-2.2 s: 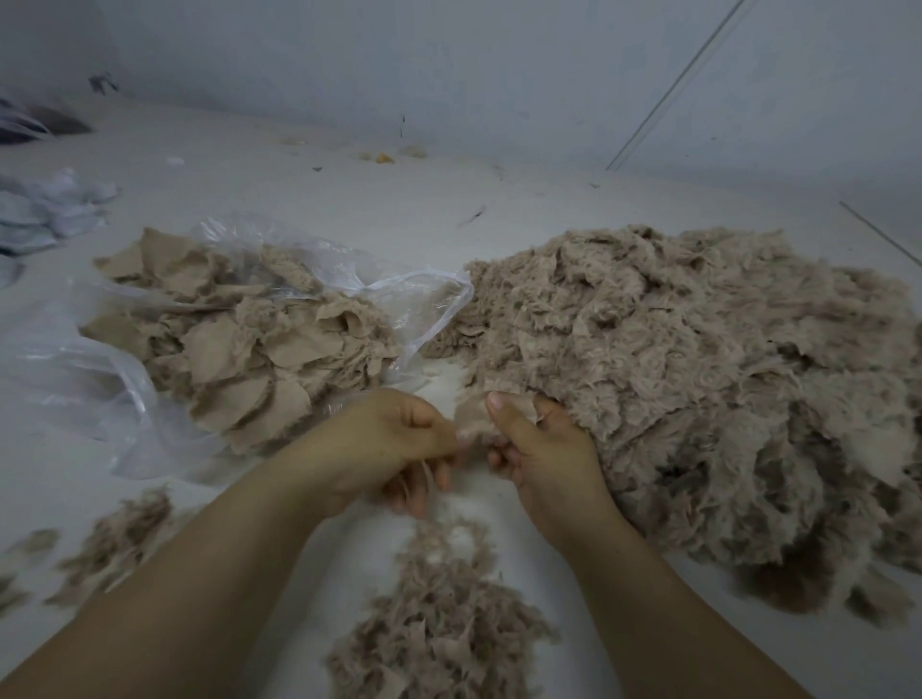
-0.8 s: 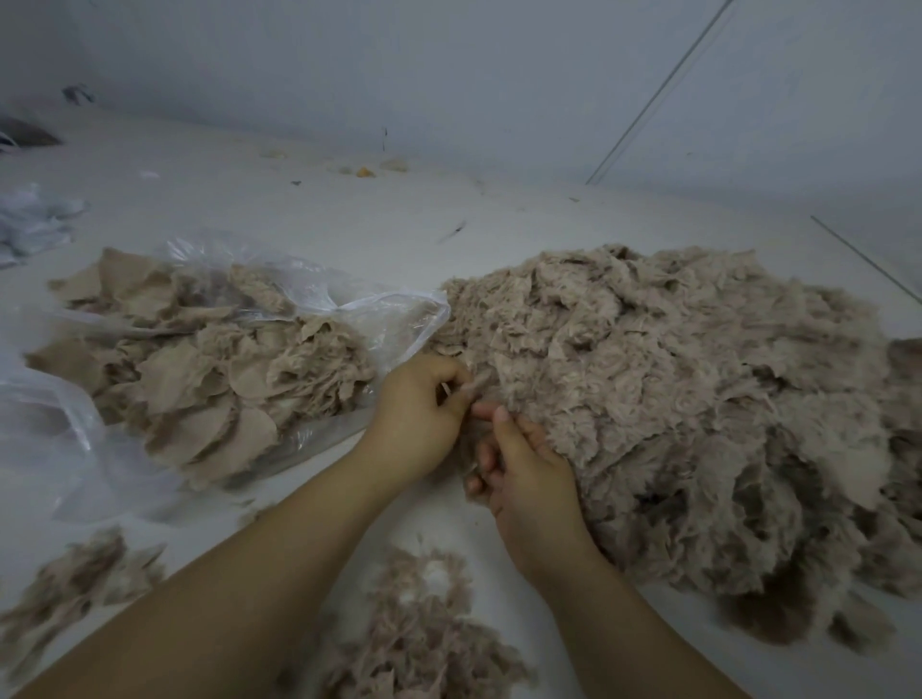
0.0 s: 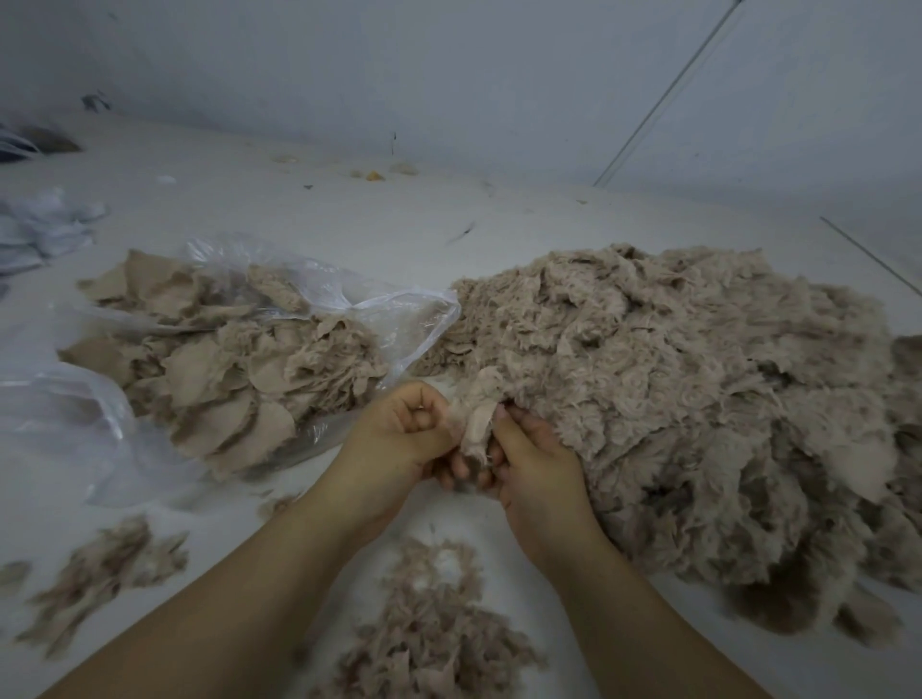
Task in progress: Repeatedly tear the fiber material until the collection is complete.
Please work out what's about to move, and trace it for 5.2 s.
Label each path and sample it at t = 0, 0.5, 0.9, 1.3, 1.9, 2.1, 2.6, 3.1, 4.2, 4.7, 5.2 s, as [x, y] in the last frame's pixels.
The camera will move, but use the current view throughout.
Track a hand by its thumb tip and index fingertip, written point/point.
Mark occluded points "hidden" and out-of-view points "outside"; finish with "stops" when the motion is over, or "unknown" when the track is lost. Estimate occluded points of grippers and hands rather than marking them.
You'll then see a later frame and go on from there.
beige fiber clump: [477, 412] [461, 407] [484, 405] [463, 406] [459, 435] [461, 429] [468, 428] [472, 420] [470, 407] hidden hidden
left hand: [464, 429]/[450, 424] [418, 379]/[435, 412] [379, 374]/[402, 399] [448, 410]/[446, 404] [443, 404]/[458, 415] [435, 392]/[442, 405] [431, 404]/[429, 421] [481, 442]/[446, 443] [462, 416]/[454, 422] [307, 335]/[316, 336] [463, 380]/[430, 392]
right hand: [488, 412]/[474, 423] [485, 416]/[481, 420] [491, 416]/[491, 428] [480, 406]/[484, 446] [460, 429]/[457, 442] [462, 425]/[465, 442] [477, 423]/[469, 434] [475, 423]/[482, 453] [463, 424]/[460, 467] [482, 423]/[482, 441] [481, 417]/[493, 444]

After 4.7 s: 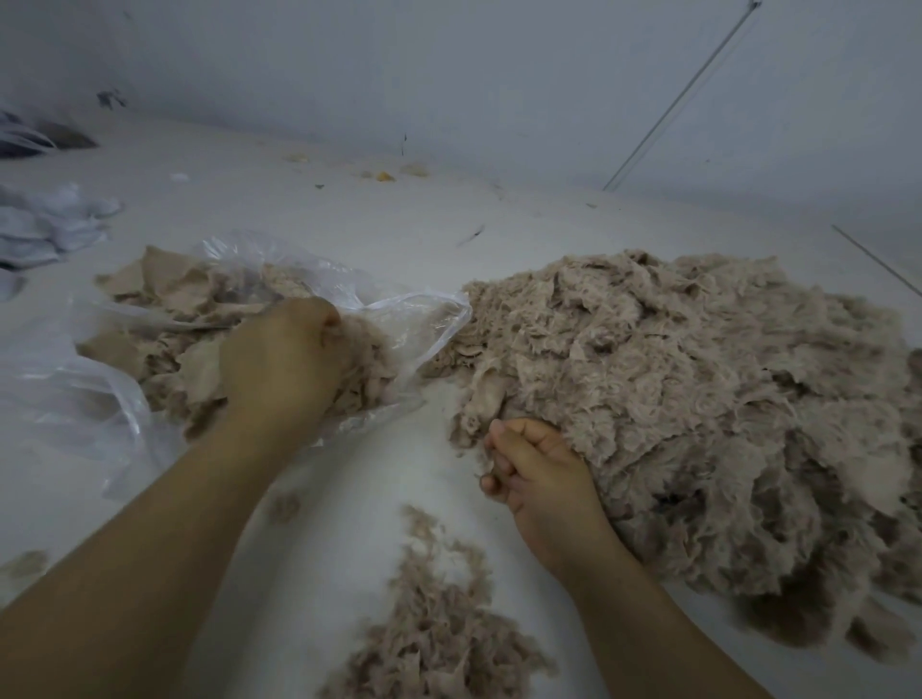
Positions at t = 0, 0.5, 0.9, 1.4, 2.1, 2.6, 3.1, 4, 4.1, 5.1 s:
ragged beige fiber piece: [480, 404] [480, 404] [496, 393] [481, 424] [482, 430] [496, 416] [476, 429] [481, 438] [479, 445] [493, 436]
left hand: [321, 334]/[330, 335] [475, 382]/[442, 394] [479, 396]/[482, 408] [466, 403]/[449, 443] [493, 474]/[449, 485] [504, 420]/[485, 422] [457, 372]/[456, 358] [491, 450]/[465, 461] [489, 450]/[450, 474] [507, 464]/[458, 490]
right hand: [493, 425]/[493, 444] [492, 420]/[505, 447] [499, 409]/[485, 426] [491, 422]/[480, 434] [484, 424]/[503, 450] [476, 454]/[471, 438] [493, 437]/[505, 453] [498, 425]/[508, 452] [498, 424]/[512, 457] [491, 423]/[473, 441]

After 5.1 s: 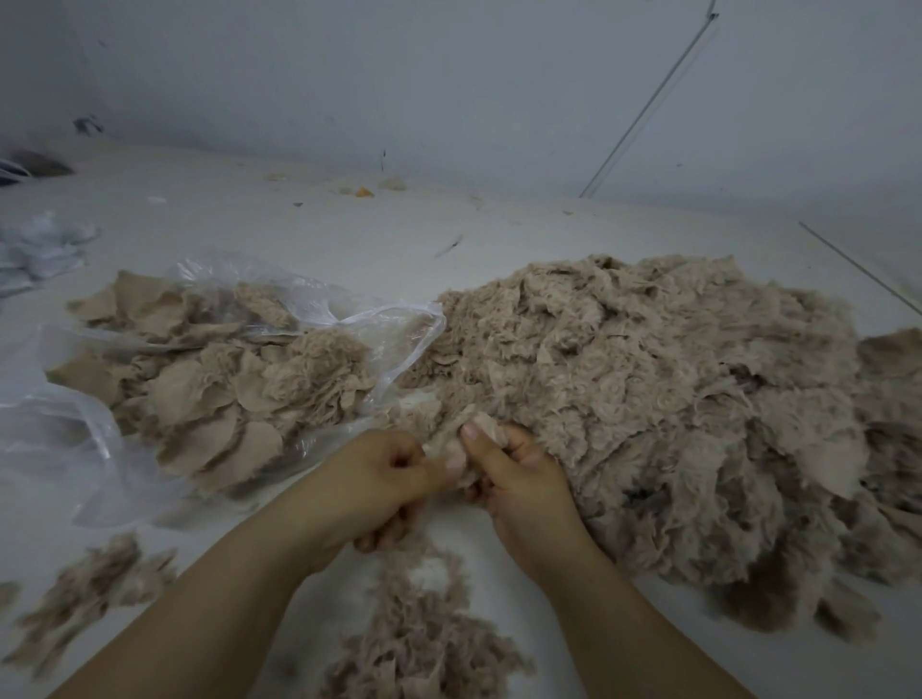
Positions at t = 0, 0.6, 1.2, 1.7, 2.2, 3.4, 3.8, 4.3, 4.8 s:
ragged beige fiber piece: [464, 442] [455, 463] [459, 453] [455, 453] [452, 445] hidden hidden hidden hidden
rounded beige fiber piece: hidden hidden hidden hidden hidden [449, 405] [438, 408] [450, 457] [462, 439]
left hand: [475, 468]/[433, 497] [432, 514]/[432, 516] [460, 466]/[452, 474] [463, 433]/[436, 454] [455, 415]/[445, 444] [425, 406]/[419, 413] [454, 415]/[421, 433] [464, 465]/[452, 463] [473, 452]/[458, 463]
right hand: [463, 430]/[449, 449] [455, 440]/[447, 447] [463, 433]/[451, 455] [455, 439]/[447, 451] [462, 437]/[473, 470] [458, 453]/[453, 459] [446, 446]/[441, 458] [473, 430]/[460, 446] [463, 436]/[459, 459]

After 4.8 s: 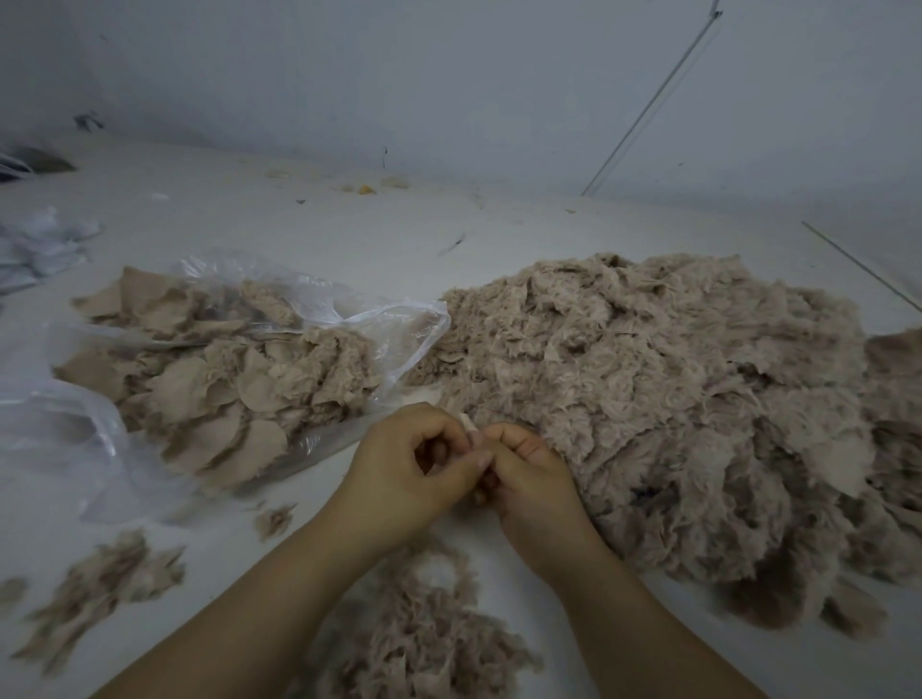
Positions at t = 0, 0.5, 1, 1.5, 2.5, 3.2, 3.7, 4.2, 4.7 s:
rounded beige fiber piece: [470, 437] [463, 459] [459, 456] [462, 451] [461, 430] [454, 459] hidden hidden hidden
beige fiber tuft: hidden hidden hidden hidden hidden hidden [444, 414] [455, 411] [467, 408]
left hand: [480, 450]/[466, 461] [452, 425]/[449, 399] [441, 415]/[438, 432] [431, 417]/[422, 449] [438, 415]/[435, 453] [452, 420]/[447, 434] [301, 363]/[314, 365] [456, 409]/[437, 412] [447, 427]/[456, 436]
right hand: [470, 434]/[466, 457] [470, 448]/[476, 463] [466, 426]/[452, 448] [476, 422]/[459, 438] [461, 435]/[450, 446] [452, 434]/[439, 441] [465, 443]/[466, 459] [464, 439]/[469, 461] [460, 424]/[445, 443]

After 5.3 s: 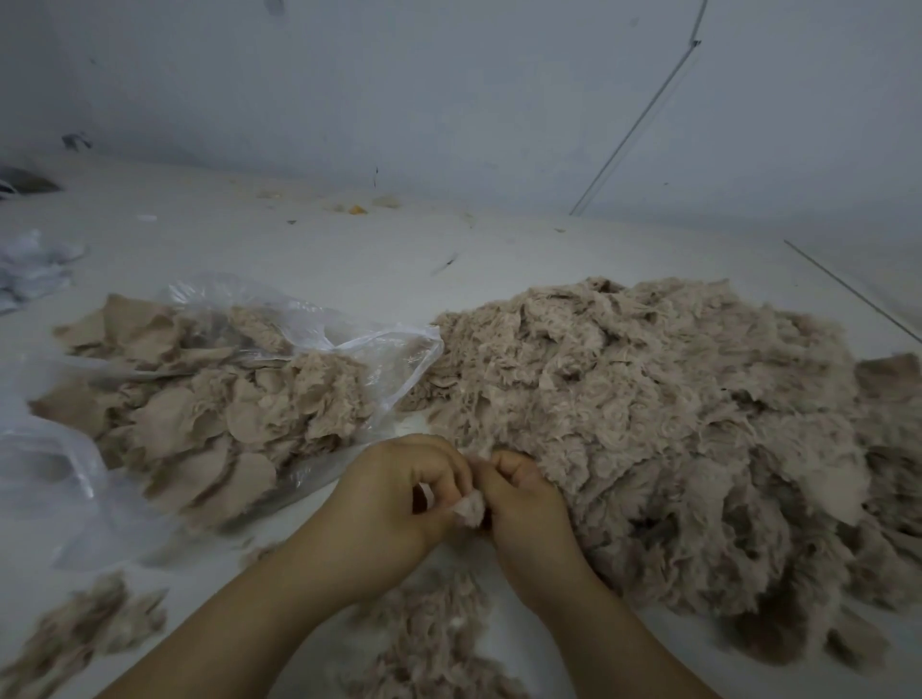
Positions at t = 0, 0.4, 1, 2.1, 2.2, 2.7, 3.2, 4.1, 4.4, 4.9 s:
beige fiber tuft: [470, 504] [444, 441] [447, 461] [475, 456] [472, 464] [470, 459] [450, 471] hidden hidden hidden
left hand: [460, 508]/[448, 521] [416, 434]/[412, 445] [441, 419]/[432, 455] [469, 468]/[448, 464] [457, 486]/[434, 480] [495, 461]/[470, 471] [455, 438]/[441, 466] [278, 416]/[284, 374] [295, 393]/[321, 388] [375, 438]/[373, 425]
right hand: [462, 454]/[468, 485] [464, 456]/[452, 456] [463, 460]/[451, 485] [467, 452]/[464, 490] [471, 451]/[488, 497] [450, 478]/[442, 498] [443, 466]/[443, 503] [466, 453]/[452, 488] stops

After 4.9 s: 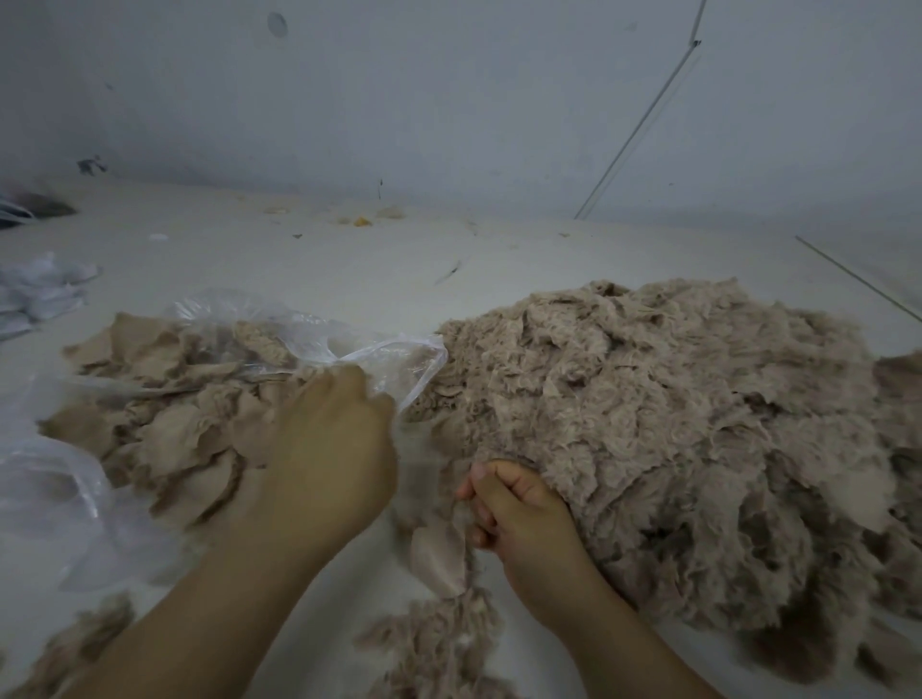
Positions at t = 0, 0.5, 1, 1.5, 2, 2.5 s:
flat beige fiber flake: [438, 558] [448, 574] [441, 528] [454, 518] [448, 506] [400, 463]
left hand: [380, 450]/[377, 436] [453, 521]/[431, 526] [445, 454]/[443, 477] [445, 532]/[417, 563] [447, 429]/[448, 482] [385, 431]/[395, 461]
right hand: [470, 465]/[458, 498] [474, 464]/[458, 492] [448, 483]/[451, 517] [466, 484]/[467, 515] [454, 476]/[446, 513] [479, 457]/[471, 509]

